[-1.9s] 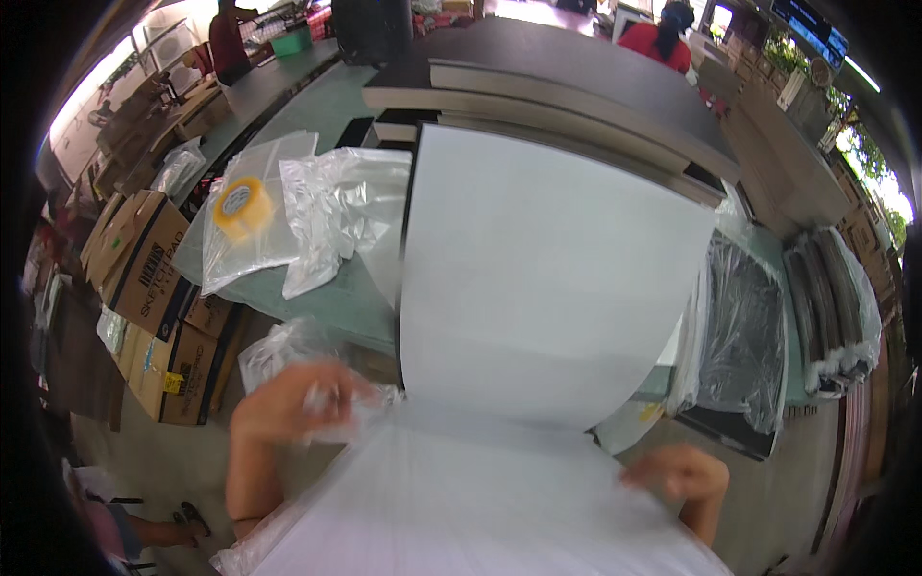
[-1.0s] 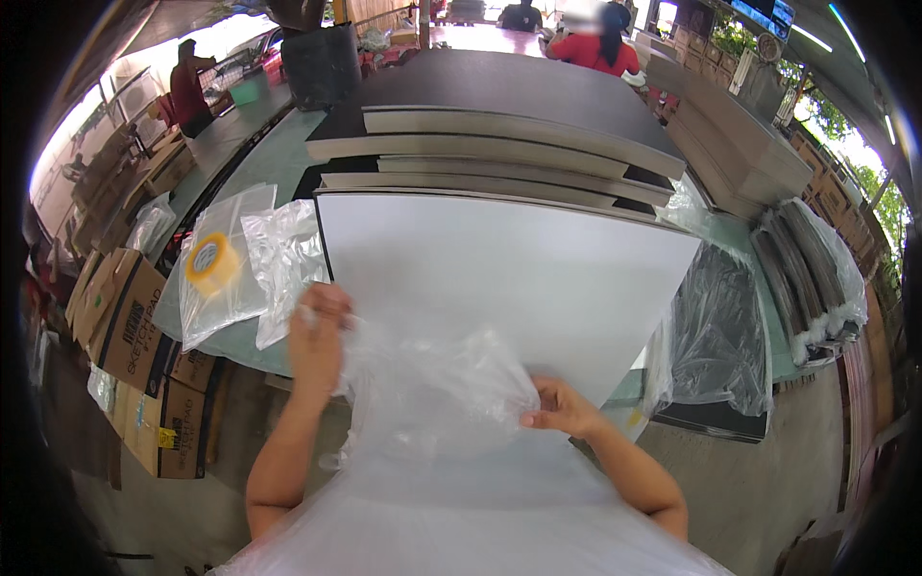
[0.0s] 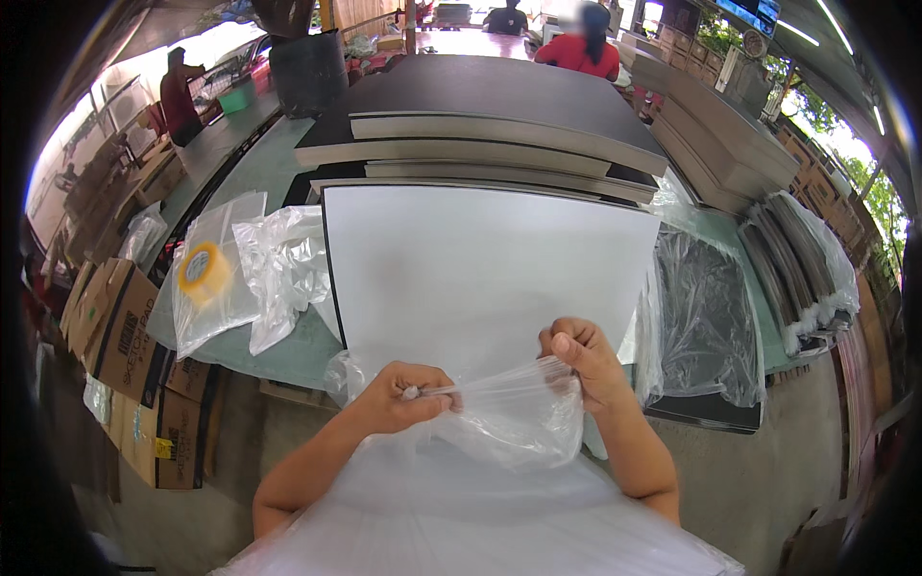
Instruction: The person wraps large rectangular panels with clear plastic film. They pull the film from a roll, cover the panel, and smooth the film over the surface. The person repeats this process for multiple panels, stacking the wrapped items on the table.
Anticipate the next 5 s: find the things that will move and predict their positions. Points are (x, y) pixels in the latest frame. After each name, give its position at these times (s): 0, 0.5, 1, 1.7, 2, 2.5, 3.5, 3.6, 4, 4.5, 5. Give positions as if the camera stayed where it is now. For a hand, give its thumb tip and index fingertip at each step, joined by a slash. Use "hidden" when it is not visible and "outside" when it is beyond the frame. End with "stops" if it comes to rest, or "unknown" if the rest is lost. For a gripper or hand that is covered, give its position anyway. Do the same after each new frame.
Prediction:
clear plastic bag: (504, 415) (465, 419) (448, 447) (534, 428) (448, 379) (474, 413) (477, 364) (480, 351) (459, 340) (468, 392) (458, 396)
left hand: (450, 403)/(445, 404) (479, 415)/(476, 372) (450, 400)/(453, 365) (509, 423)/(505, 383) (365, 347)/(353, 329) (437, 434)/(441, 389) (429, 377)/(432, 387) (408, 362)/(413, 368) (387, 345)/(378, 332) (379, 353)/(371, 338) (461, 394)/(435, 387)
right hand: (533, 382)/(530, 378) (502, 405)/(506, 394) (529, 414)/(530, 402) (577, 358)/(552, 354) (667, 340)/(650, 362) (526, 384)/(529, 378) (552, 363)/(530, 347) (615, 310)/(589, 311) (528, 351)/(515, 345) (585, 363)/(581, 341) (484, 386)/(478, 391)

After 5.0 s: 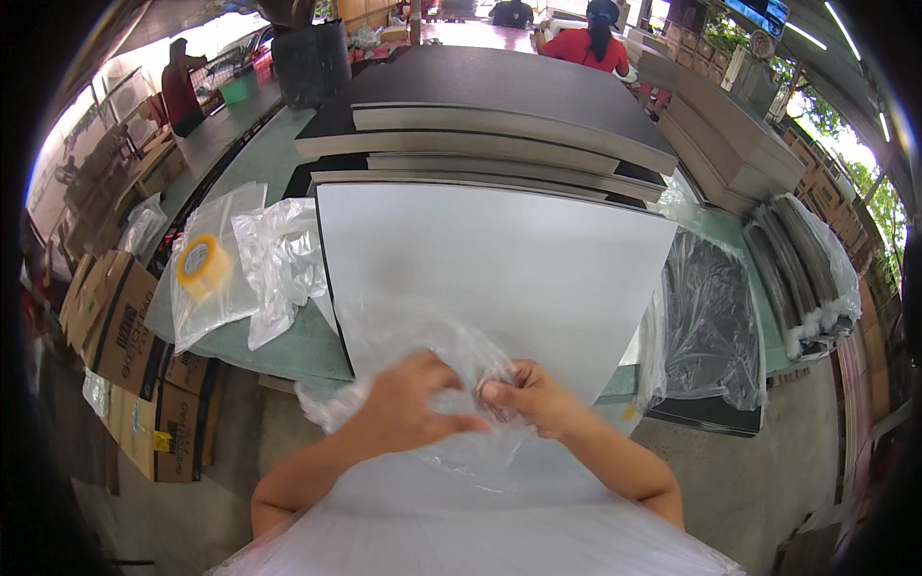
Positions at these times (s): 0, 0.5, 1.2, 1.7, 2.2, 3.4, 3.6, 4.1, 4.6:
large panel, white on one side and black on the other: (486, 302) (486, 302) (486, 302) (486, 302) (486, 302) (486, 302) (477, 314) (486, 349) (473, 518)
clear plastic bag: (461, 396) (493, 403) (455, 371) (500, 454) (474, 487) (379, 317) (420, 256) (465, 325) (474, 510)
clear plastic bag: hidden hidden (320, 397) (279, 395) hidden (280, 364) (283, 380) (288, 376) (320, 406)
left hand: (464, 394)/(438, 387) (466, 410)/(433, 405) (318, 333)/(312, 331) (498, 405)/(491, 404) (437, 499)/(443, 489) (251, 304)/(256, 293) (277, 249)/(295, 190) (267, 305)/(274, 254) (363, 441)/(358, 433)
right hand: (488, 387)/(481, 391) (534, 384)/(529, 383) (587, 368)/(588, 386) (541, 384)/(539, 368) (552, 479)/(556, 477) (656, 320)/(657, 281) (678, 275)/(671, 217) (734, 345)/(727, 311) (573, 452)/(570, 450)

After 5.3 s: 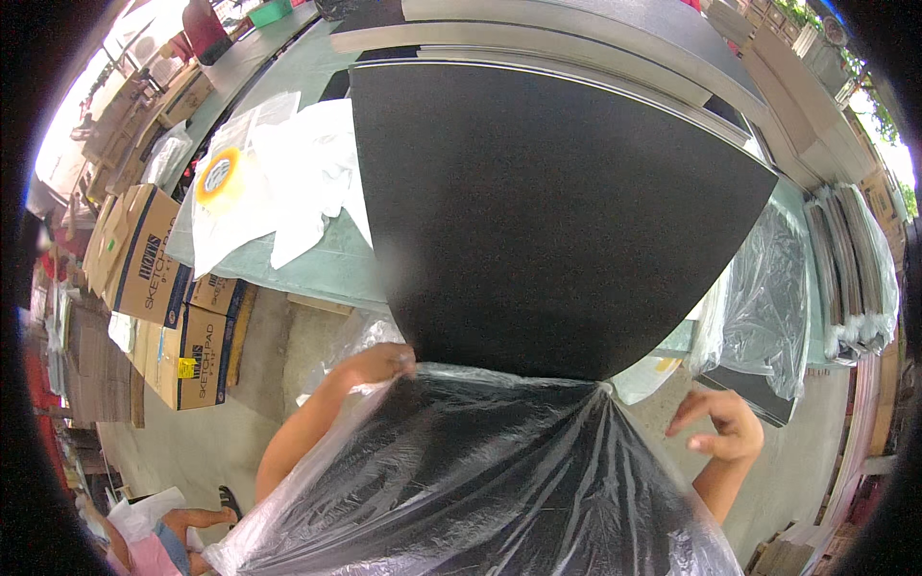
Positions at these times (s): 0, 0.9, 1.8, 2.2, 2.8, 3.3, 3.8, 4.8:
large panel, white on one side and black on the other: (483, 482) (491, 482) (520, 516) stops
clear plastic bag: (483, 475) (492, 474) (525, 527) stops
clear plastic bag: (349, 350) (335, 347) (507, 333) (513, 266) (523, 278) (551, 366) (500, 358) (525, 348)
left hand: (410, 368)/(407, 362) (461, 405)/(459, 395) (468, 249)/(463, 242) (542, 358)/(559, 312) (422, 276)/(432, 241) (557, 344)/(551, 325) (392, 244)/(383, 241) (532, 355)/(519, 352)
right hand: (697, 449)/(683, 439) (550, 436)/(541, 406) (588, 361)/(576, 347) (584, 340)/(575, 347) (606, 314)/(600, 322) (635, 332)/(630, 338) (613, 338)/(617, 343) (630, 336)/(625, 321)

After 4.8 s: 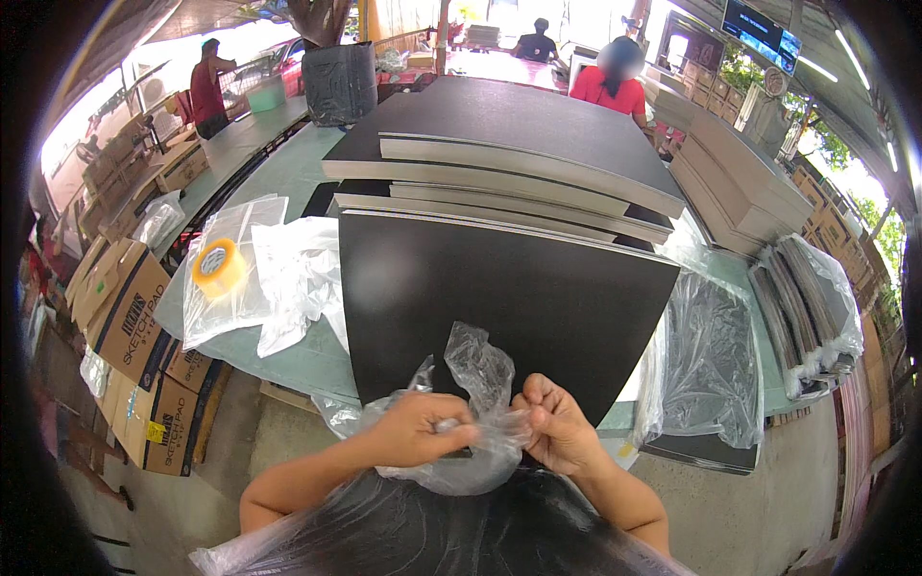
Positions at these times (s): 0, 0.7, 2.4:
clear plastic bag: (464, 425) (460, 398) (532, 428)
left hand: (471, 431)/(462, 431) (476, 453)/(482, 436) (392, 490)/(401, 476)
right hand: (543, 410)/(542, 401) (525, 448)/(520, 405) (667, 331)/(656, 330)

